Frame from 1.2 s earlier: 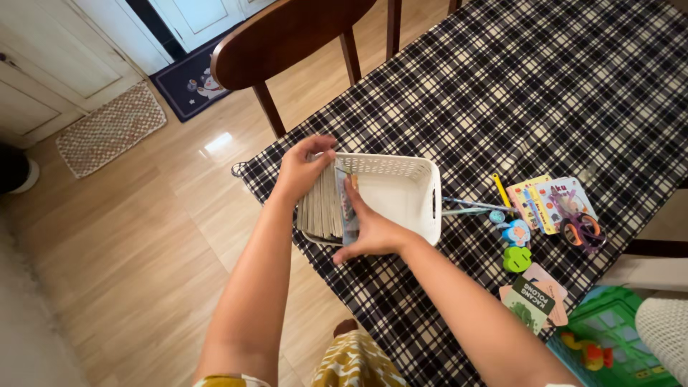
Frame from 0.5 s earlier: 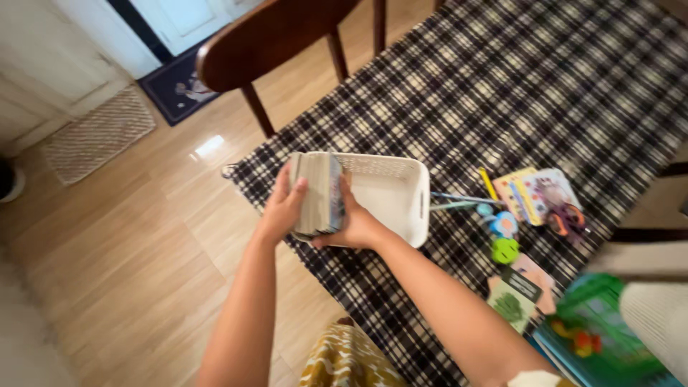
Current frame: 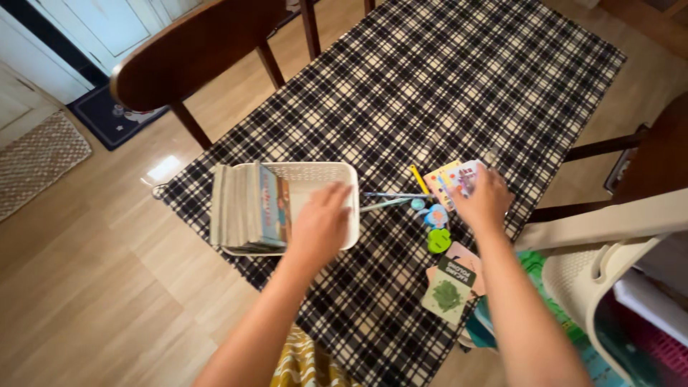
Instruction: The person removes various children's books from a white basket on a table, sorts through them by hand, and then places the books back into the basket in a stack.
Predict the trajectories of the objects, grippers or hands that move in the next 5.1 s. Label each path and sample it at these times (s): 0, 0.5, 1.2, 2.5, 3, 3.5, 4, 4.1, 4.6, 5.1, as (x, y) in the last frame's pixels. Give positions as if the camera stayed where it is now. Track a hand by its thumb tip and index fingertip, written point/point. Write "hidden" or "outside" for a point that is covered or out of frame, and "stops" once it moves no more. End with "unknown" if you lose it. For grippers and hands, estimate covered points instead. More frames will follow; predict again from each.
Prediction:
stack of large thin children's books: (249, 209) (249, 209) (249, 209) (249, 209) (249, 209) (249, 209) (249, 209) (248, 210) (243, 210) (248, 228)
stack of small colorful board books: (453, 182) (466, 177) (435, 201) (455, 271) (517, 295) (438, 248) (299, 210) (293, 204) (282, 206) (278, 199)
orange and purple scissors: (469, 185) (497, 189) (484, 188) (475, 199) stops
left hand: (348, 209)/(350, 184) (468, 184)/(440, 160) (442, 221)/(415, 181) (452, 299)/(453, 275) (504, 316)/(509, 291) (442, 299)/(435, 265) (316, 261)/(277, 208) (285, 274)/(264, 215) (267, 263)/(231, 213) (248, 178)/(235, 148)
right hand: (451, 182)/(473, 160) (478, 185)/(500, 179) (474, 187)/(493, 180) (482, 291)/(477, 271) (564, 331)/(559, 302) (460, 265)/(454, 230) (302, 205)/(300, 187) (292, 205)/(297, 184) (276, 249)/(298, 180) (281, 238)/(290, 177)

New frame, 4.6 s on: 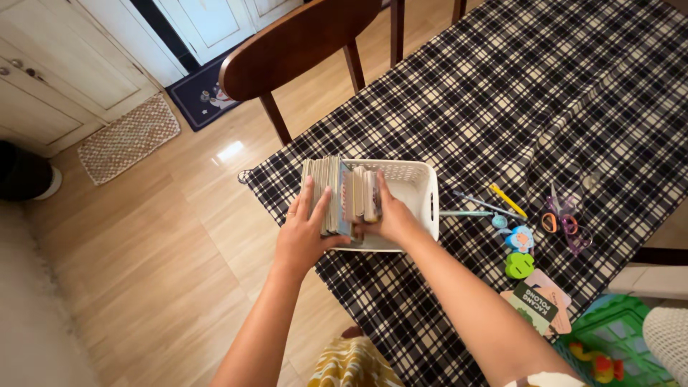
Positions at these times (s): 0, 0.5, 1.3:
stack of large thin children's books: (327, 193) (332, 211) (337, 205)
left hand: (350, 245)/(325, 193) (346, 162)/(338, 134) (333, 252)/(321, 214)
right hand: (355, 233)/(383, 172) (361, 224)/(378, 167) (429, 234)/(435, 222)

